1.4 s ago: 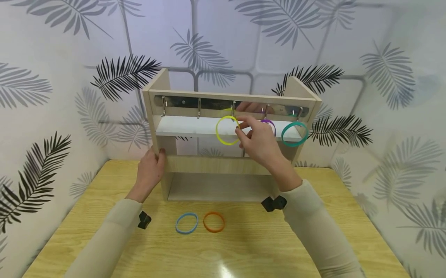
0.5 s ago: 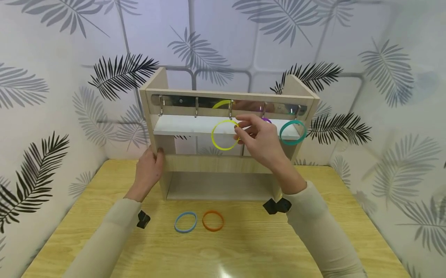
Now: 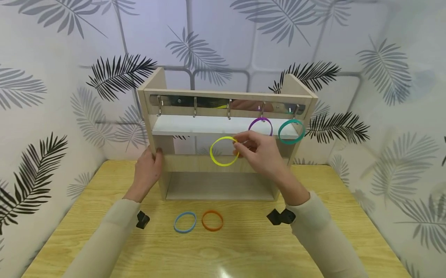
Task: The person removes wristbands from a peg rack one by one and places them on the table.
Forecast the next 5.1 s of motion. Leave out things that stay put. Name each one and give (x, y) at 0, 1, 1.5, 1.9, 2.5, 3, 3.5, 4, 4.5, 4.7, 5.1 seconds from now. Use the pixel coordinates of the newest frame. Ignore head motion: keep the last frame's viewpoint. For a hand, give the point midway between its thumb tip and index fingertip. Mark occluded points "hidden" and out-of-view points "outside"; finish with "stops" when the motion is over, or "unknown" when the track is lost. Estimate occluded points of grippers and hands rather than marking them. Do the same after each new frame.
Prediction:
yellow wristband: (224, 151) (229, 187) (233, 198) (235, 205) (236, 214) (238, 217) stops
right hand: (233, 143) (236, 177) (239, 186) (240, 192) (240, 200) (242, 203) stops

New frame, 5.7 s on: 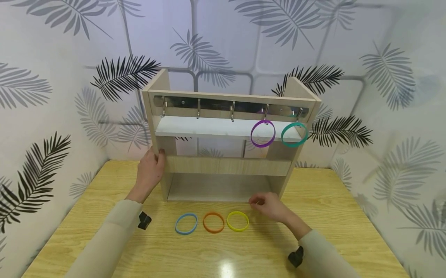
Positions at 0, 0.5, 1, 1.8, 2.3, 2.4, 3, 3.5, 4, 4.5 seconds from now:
right hand: (249, 199) (253, 194) (253, 192) (254, 187) (256, 183) (256, 182) (258, 179) (258, 177) (262, 168) (268, 147)

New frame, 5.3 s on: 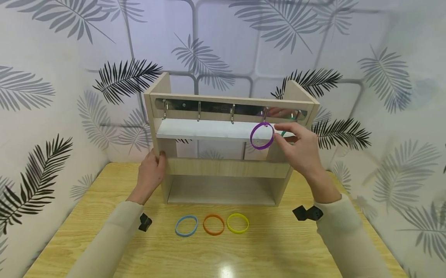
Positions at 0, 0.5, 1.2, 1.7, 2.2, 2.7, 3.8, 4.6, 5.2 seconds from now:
purple wristband: (262, 136) (261, 136) (257, 135) (257, 137) (254, 152) (256, 165) (261, 199) (264, 219) (264, 223)
right hand: (271, 131) (267, 128) (265, 130) (266, 130) (262, 144) (263, 157) (265, 188) (266, 205) (266, 208)

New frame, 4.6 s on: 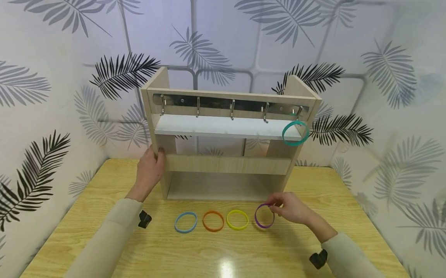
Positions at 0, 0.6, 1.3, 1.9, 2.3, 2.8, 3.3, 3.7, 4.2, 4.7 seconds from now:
right hand: (266, 201) (265, 205) (263, 204) (260, 204) (259, 203) (259, 201) (263, 198) (268, 192) (275, 179) (287, 166)

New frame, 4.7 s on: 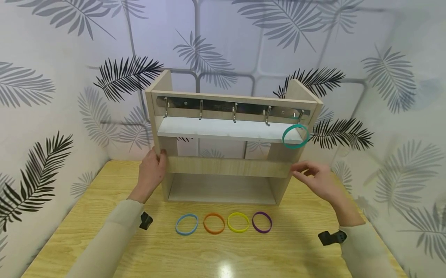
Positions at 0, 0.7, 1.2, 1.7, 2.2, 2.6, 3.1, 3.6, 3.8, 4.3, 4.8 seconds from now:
teal wristband: (296, 137) (296, 137) (296, 137) (296, 137) (294, 137) (294, 137) (294, 138) (291, 143) (289, 147) (285, 163) (283, 181)
right hand: (288, 169) (303, 150) (310, 137) (304, 134) (301, 135) (301, 135) (302, 133) (299, 136) (297, 141) (291, 157) (288, 172)

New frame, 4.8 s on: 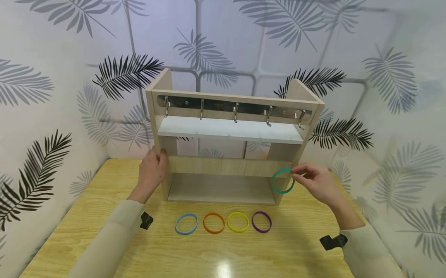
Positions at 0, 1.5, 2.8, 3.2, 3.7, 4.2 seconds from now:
teal wristband: (283, 181) (284, 207) (284, 217) stops
right hand: (288, 172) (287, 195) (285, 203) (284, 205) (285, 204) (285, 199)

